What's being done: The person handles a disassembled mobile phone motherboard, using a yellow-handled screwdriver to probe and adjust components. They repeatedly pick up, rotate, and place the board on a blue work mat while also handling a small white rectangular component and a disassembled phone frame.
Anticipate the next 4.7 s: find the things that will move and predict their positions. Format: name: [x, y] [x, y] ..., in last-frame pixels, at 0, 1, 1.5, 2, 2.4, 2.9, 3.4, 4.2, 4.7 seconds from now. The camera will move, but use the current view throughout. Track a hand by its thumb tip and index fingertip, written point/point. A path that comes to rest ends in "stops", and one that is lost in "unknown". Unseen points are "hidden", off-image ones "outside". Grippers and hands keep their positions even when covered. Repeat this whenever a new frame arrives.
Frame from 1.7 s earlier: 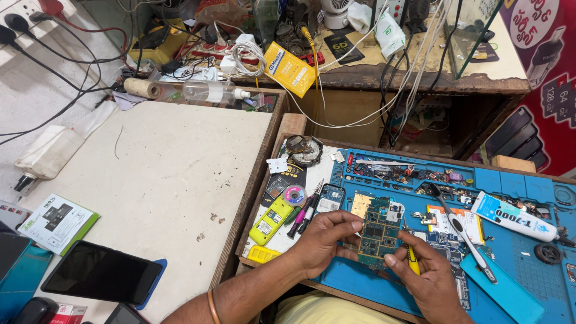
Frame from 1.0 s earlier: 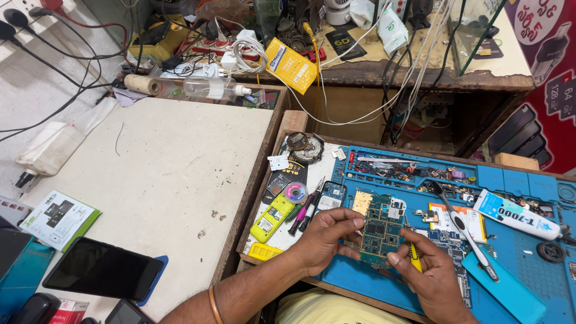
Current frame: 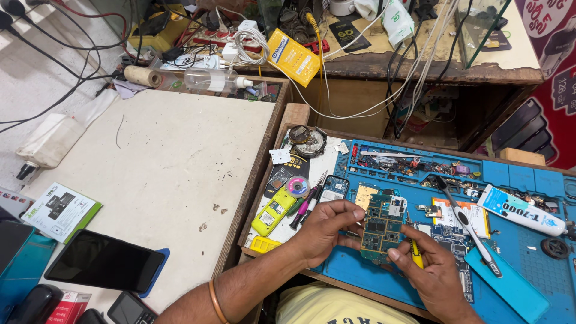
green phone motherboard: [383, 228] [386, 227] [386, 227] [386, 226] [387, 226] [379, 224] [387, 250] [386, 253] [378, 228]
yellow-handled screwdriver: [417, 255] [418, 254] [418, 254] [418, 253] [417, 253] [407, 248] [406, 256] [405, 269] [409, 265]
left hand: [359, 213]/[364, 218] [360, 216]/[367, 217] [361, 218]/[369, 218] [361, 217]/[368, 218] [364, 220]/[375, 224] [362, 226]/[372, 227] [364, 246]/[371, 245] [365, 249]/[369, 250] [359, 227]/[372, 226]
right hand: [394, 256]/[397, 229] [397, 255]/[399, 229] [396, 255]/[399, 228] [397, 255]/[399, 228] [395, 253]/[399, 227] [396, 250]/[391, 232] [388, 268]/[382, 248] [392, 266]/[383, 249] [383, 267]/[389, 261]

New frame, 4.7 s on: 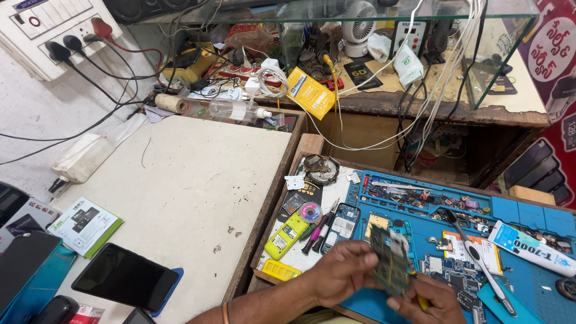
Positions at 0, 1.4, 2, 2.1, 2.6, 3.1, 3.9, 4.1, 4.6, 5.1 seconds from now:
green phone motherboard: [390, 260] [406, 263] [404, 264] [405, 263] [403, 266] [403, 265] [408, 263] [412, 264] [413, 266] [354, 198]
yellow-handled screwdriver: [422, 302] [431, 288] [431, 290] [431, 289] [429, 290] [430, 292] [433, 290] [436, 290] [436, 296] [499, 259]
left hand: [372, 256]/[385, 256] [385, 265]/[388, 245] [385, 267]/[387, 243] [384, 267]/[386, 241] [384, 269]/[388, 244] [384, 270]/[388, 243] [386, 271]/[389, 247] [389, 277]/[392, 247] [406, 302]/[398, 240] [341, 206]/[357, 209]
right hand: [395, 302]/[401, 296] [408, 278]/[410, 288] [409, 278]/[409, 288] [409, 278]/[409, 288] [407, 279]/[409, 290] [408, 279]/[410, 290] [411, 278]/[412, 289] [414, 279]/[415, 291] [412, 286]/[410, 286] [480, 256]/[471, 247]

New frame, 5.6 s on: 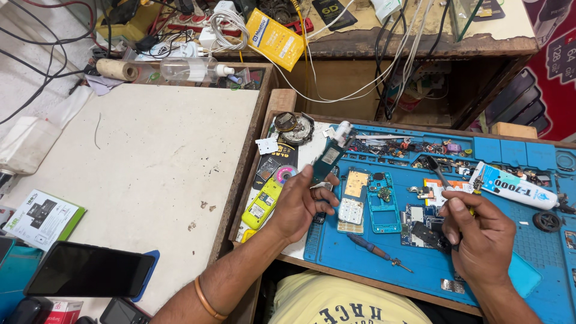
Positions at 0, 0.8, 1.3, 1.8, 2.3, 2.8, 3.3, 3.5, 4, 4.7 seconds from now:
green phone motherboard: [330, 155] [378, 211] [368, 194] [311, 139] [380, 226] [380, 217] [382, 217] [381, 217] [383, 220] [360, 198]
yellow-handled screwdriver: [474, 200] [444, 225] [444, 227] [445, 224] [437, 228] [439, 231] [441, 234] [440, 234] [441, 235] [439, 215]
left hand: [311, 171]/[332, 171] [354, 233]/[359, 185] [347, 217]/[345, 174] [283, 159]/[302, 148] [359, 251]/[364, 204] [353, 233]/[361, 192] [354, 235]/[362, 191] [353, 235]/[362, 192] [353, 234]/[363, 192] [350, 217]/[347, 181]
right hand: [456, 203]/[447, 194] [418, 220]/[416, 202] [418, 221]/[415, 205] [421, 219]/[417, 204] [412, 224]/[408, 209] [401, 247]/[412, 194] [400, 247]/[412, 202] [399, 248]/[412, 203] [399, 253]/[413, 207] [420, 225]/[418, 190]

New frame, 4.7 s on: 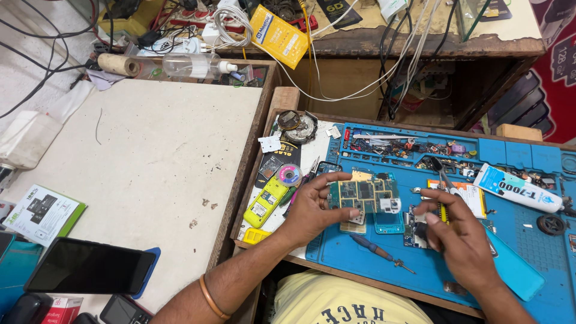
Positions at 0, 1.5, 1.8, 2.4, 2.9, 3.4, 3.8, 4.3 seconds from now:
green phone motherboard: [364, 196] [372, 213] [373, 212] [382, 215] [384, 213] [373, 196] [373, 198] [378, 207]
yellow-handled screwdriver: [444, 214] [424, 247] [418, 250] [413, 254] [412, 256] [406, 262] [411, 261] [419, 256]
left hand: [354, 215]/[351, 179] [360, 223]/[367, 198] [359, 221]/[364, 196] [362, 223]/[371, 197] [362, 220]/[371, 194] [352, 206]/[358, 182] [353, 207]/[359, 183] [357, 215]/[365, 191]
right hand: [425, 224]/[422, 189] [405, 237]/[406, 220] [399, 241]/[400, 226] [394, 244]/[396, 227] [394, 245]/[396, 229] [389, 251]/[389, 236] [392, 247]/[393, 234] [398, 242]/[399, 228]

